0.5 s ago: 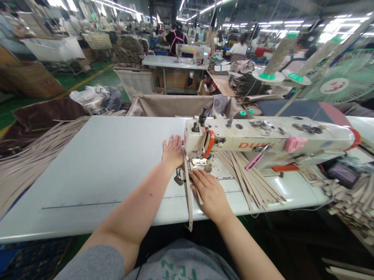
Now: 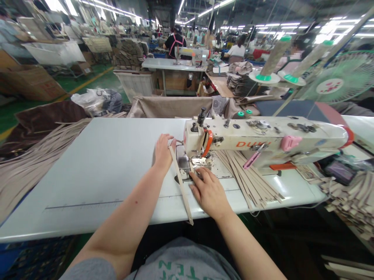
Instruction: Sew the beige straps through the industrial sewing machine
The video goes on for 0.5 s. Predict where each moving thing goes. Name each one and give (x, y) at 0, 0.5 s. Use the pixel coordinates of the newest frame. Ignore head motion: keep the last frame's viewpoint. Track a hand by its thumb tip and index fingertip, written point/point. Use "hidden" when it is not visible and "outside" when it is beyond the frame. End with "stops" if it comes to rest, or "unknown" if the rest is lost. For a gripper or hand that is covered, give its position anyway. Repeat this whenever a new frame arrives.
beige strap: (180, 180) (171, 184)
left hand: (172, 141)/(173, 137) (173, 170)/(174, 168)
right hand: (191, 184)/(189, 172) (188, 177)/(189, 164)

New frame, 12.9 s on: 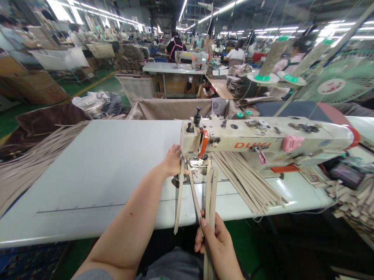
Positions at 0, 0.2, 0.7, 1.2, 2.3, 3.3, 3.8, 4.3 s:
beige strap: (195, 194) (193, 190) (191, 177) hidden hidden hidden hidden hidden
bunch of beige straps: (210, 214) (212, 217) (211, 222) (212, 220) (212, 216) stops
right hand: (201, 215)/(197, 214) (210, 221)/(200, 224) (206, 227)/(201, 229) (207, 226)/(202, 230) (202, 227)/(201, 220) (198, 217)/(198, 213) (197, 215)/(198, 213) (198, 218)/(199, 215)

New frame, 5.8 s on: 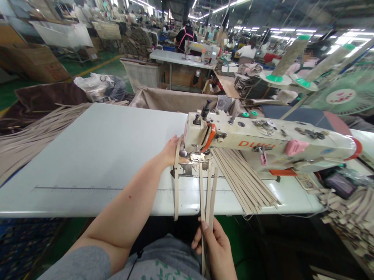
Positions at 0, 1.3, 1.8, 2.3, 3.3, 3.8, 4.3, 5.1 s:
bunch of beige straps: (207, 214) (202, 210) (202, 210) (200, 212) (204, 214) (206, 214) (203, 215) (200, 209)
left hand: (187, 162)/(187, 141) (189, 146)/(192, 140) unknown
right hand: (203, 218)/(196, 219) (194, 207)/(195, 212) (194, 206)/(194, 211) (196, 213)/(192, 214) (198, 220)/(198, 221) (207, 216)/(200, 220) (199, 221)/(197, 221) (192, 206)/(194, 209)

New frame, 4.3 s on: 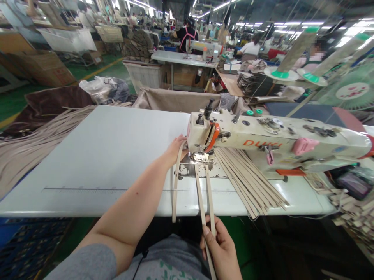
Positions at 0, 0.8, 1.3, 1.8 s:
bunch of beige straps: (208, 216) (205, 210) stops
right hand: (204, 223)/(202, 222) (197, 208)/(199, 210) stops

